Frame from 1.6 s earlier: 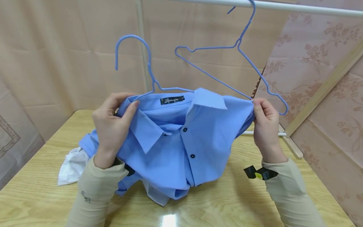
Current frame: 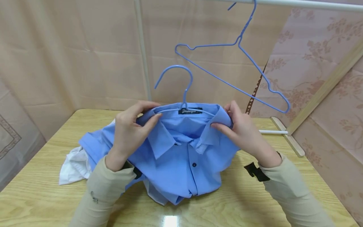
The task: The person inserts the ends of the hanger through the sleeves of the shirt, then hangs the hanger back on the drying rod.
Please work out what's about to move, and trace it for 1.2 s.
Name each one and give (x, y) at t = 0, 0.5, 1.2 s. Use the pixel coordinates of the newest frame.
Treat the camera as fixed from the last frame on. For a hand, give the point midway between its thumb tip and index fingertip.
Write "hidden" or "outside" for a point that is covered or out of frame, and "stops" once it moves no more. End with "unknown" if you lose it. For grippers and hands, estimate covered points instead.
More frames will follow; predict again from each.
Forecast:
blue button-up shirt: hidden (186, 155) (191, 149)
blue wire hanger: hidden (199, 93) (212, 86)

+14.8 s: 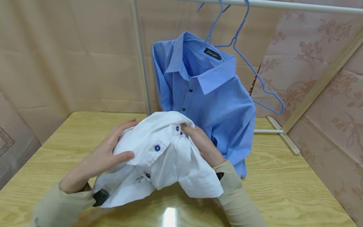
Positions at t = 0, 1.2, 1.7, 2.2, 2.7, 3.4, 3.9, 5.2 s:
white button-up shirt: (159, 158) (154, 154) (151, 155) (152, 155) (159, 169) (161, 169) (164, 150) (164, 141)
left hand: (138, 138) (124, 133) (115, 127) (119, 129) (137, 142) (142, 146) (127, 126) (131, 128)
right hand: (180, 124) (191, 119) (195, 130) (196, 122) (142, 144) (150, 151) (167, 125) (183, 117)

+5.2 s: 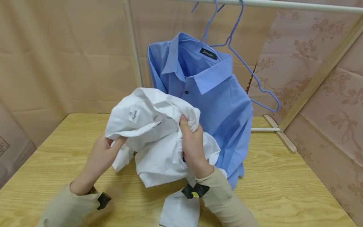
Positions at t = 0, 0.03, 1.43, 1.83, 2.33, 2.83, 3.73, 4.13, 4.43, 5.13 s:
white button-up shirt: (162, 142) (159, 143) (155, 171) (148, 173) (147, 172) (147, 163) (147, 153) (149, 162) (153, 168) (156, 166)
left hand: (127, 130) (125, 127) (112, 138) (99, 139) (96, 140) (86, 130) (93, 125) (102, 126) (115, 129) (122, 122)
right hand: (180, 117) (179, 117) (140, 170) (157, 141) (148, 136) (160, 117) (183, 92) (188, 115) (191, 129) (183, 126)

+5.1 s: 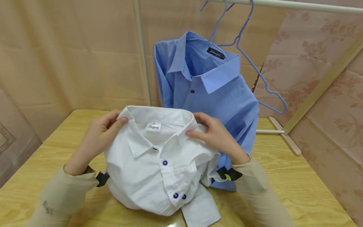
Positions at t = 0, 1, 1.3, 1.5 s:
left hand: (128, 119) (139, 119) (144, 128) (142, 127)
right hand: (188, 125) (194, 119) (189, 125) (190, 125)

